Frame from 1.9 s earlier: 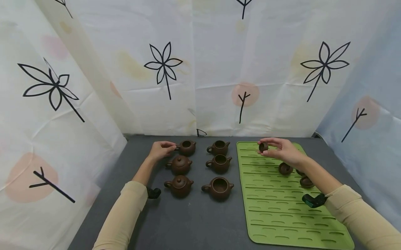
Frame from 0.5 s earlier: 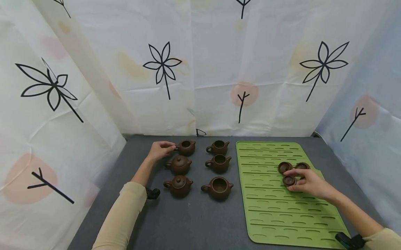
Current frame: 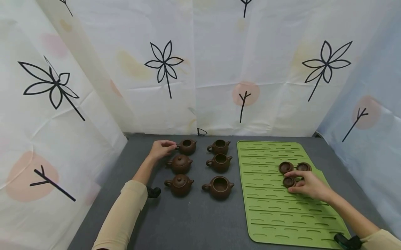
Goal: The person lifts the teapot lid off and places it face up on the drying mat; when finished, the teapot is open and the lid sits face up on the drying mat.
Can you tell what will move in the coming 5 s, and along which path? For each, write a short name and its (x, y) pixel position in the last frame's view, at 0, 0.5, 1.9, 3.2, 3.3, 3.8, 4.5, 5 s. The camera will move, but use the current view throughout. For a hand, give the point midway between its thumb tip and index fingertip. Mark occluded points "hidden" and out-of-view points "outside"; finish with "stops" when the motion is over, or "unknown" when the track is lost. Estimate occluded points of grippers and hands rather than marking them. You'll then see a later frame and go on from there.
brown clay teapot lid: (180, 160) (180, 160) (180, 160) (179, 161) (180, 161) (179, 161) (186, 148) (208, 139)
left hand: (174, 145) (174, 145) (168, 158) (167, 162) stops
right hand: (286, 184) (294, 178) (210, 149) (177, 159) (177, 159) (177, 158) (186, 145) (209, 136)

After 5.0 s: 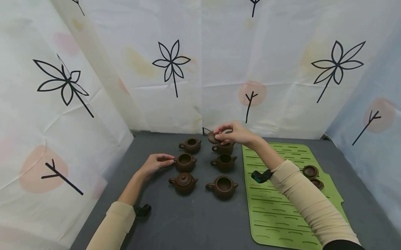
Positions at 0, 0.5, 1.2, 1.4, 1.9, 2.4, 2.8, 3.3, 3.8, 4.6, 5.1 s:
brown clay teapot lid: (214, 138) (240, 140) (277, 156) (280, 161) (282, 170) (282, 178) (280, 180) stops
right hand: (214, 136) (242, 139) (275, 150) (280, 156) (282, 170) (281, 177) (279, 179) (278, 181) (291, 179) (298, 183) (300, 186)

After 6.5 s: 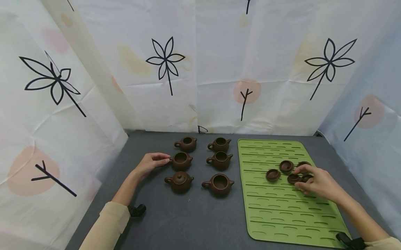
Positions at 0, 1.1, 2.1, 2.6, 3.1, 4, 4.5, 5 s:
brown clay teapot lid: (180, 178) (180, 178) (180, 178) (179, 179) (179, 179) (216, 147) (243, 143) (262, 143)
left hand: (168, 159) (164, 161) (164, 179) stops
right hand: (294, 181) (239, 149) (179, 173) (176, 178) (177, 179) (216, 148) (245, 143) (262, 139)

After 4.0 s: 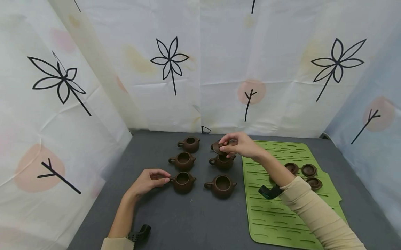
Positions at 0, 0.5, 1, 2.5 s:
brown clay teapot lid: (219, 148) (247, 144) (266, 145) (271, 160)
right hand: (219, 148) (248, 144) (266, 141) (270, 160)

